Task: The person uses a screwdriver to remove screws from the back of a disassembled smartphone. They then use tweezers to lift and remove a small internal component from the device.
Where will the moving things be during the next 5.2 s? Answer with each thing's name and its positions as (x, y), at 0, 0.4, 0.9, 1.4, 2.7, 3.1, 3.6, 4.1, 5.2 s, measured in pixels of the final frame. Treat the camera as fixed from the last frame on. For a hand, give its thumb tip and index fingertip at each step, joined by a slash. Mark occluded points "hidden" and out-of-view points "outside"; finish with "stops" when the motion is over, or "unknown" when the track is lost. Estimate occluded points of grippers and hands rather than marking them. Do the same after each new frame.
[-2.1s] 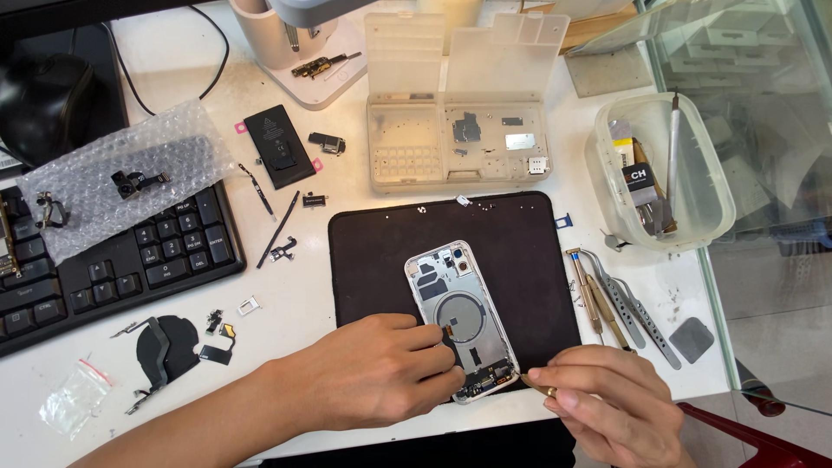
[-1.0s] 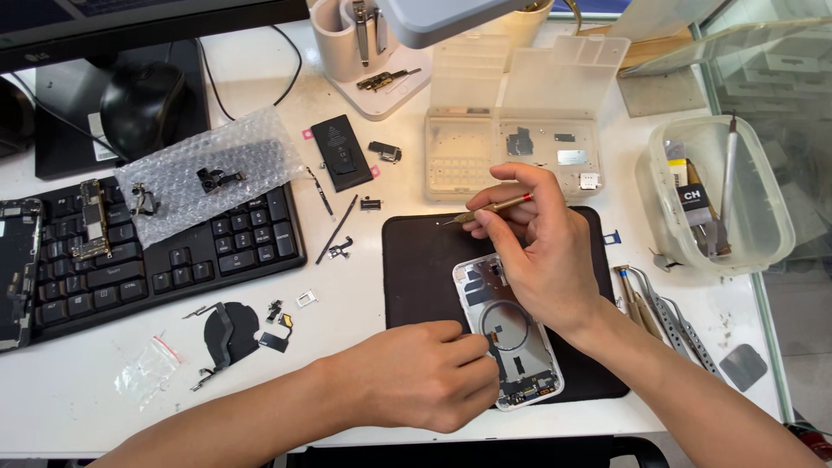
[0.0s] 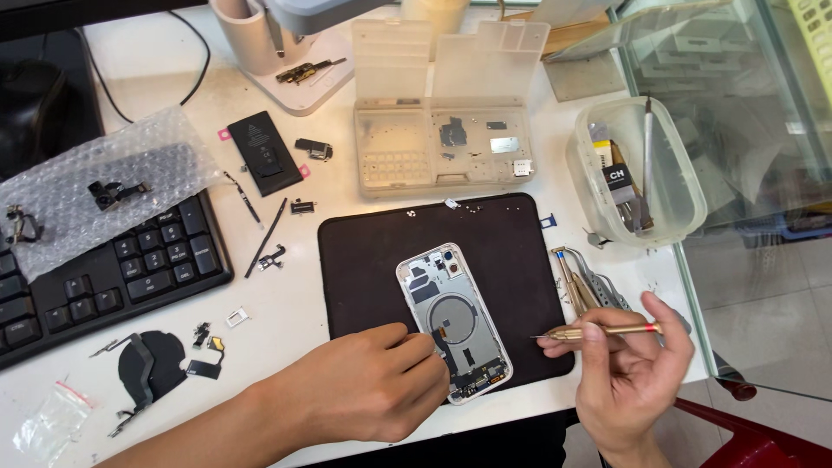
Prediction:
gold screwdriver with red band: (601, 331) (593, 330) (594, 330) (596, 335) (542, 378) (535, 382) (529, 386) (531, 384) (548, 292)
right hand: (591, 328)/(646, 294) (581, 328)/(633, 291) (583, 328)/(633, 291) (585, 334)/(636, 298) (542, 383)/(572, 357) (523, 392)/(558, 373) (523, 395)/(546, 377) (541, 384)/(560, 368) (538, 298)/(550, 255)

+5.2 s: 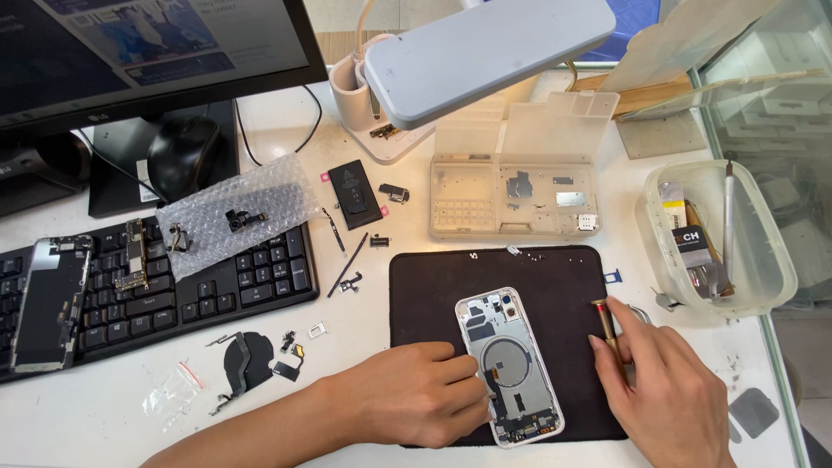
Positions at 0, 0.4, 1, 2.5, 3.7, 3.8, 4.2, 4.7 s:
brass screwdriver with dark cap: (658, 361) (658, 361) (658, 361) (482, 188) (496, 270) stops
curved steel tweezers: hidden hidden (700, 364) (687, 375) stops
left hand: (462, 412)/(464, 401) (453, 415)/(469, 395) (451, 409)/(470, 387) (452, 409)/(435, 393) (442, 306)/(437, 292) (443, 306)/(437, 292) (443, 309)/(436, 294) (441, 309)/(429, 301)
right hand: (603, 346)/(618, 303) (646, 338)/(653, 312) (683, 364)/(690, 340) (496, 189)/(496, 186) (522, 254)/(509, 264) stops

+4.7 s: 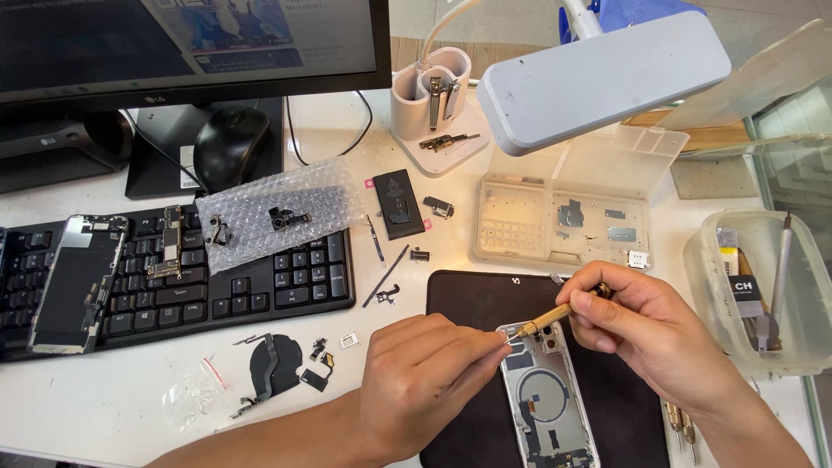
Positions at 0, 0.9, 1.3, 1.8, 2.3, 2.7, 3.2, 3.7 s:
brass screwdriver with dark cap: (556, 313) (616, 267) (640, 253) (658, 247) (663, 247) (663, 248) (659, 247) (689, 244)
left hand: (504, 352)/(494, 343) (485, 284)/(482, 274) (492, 219)/(490, 210) (494, 220)/(489, 213) (496, 221)/(489, 211) (490, 219)/(487, 211) (505, 243)/(491, 236) outside/(522, 460)
right hand: (582, 296)/(565, 308) (656, 258)/(632, 263) (681, 245)/(658, 249) (703, 237)/(678, 242) (706, 238)/(681, 242) (702, 239)/(680, 245) (703, 236)/(681, 243) (733, 236)/(711, 244)

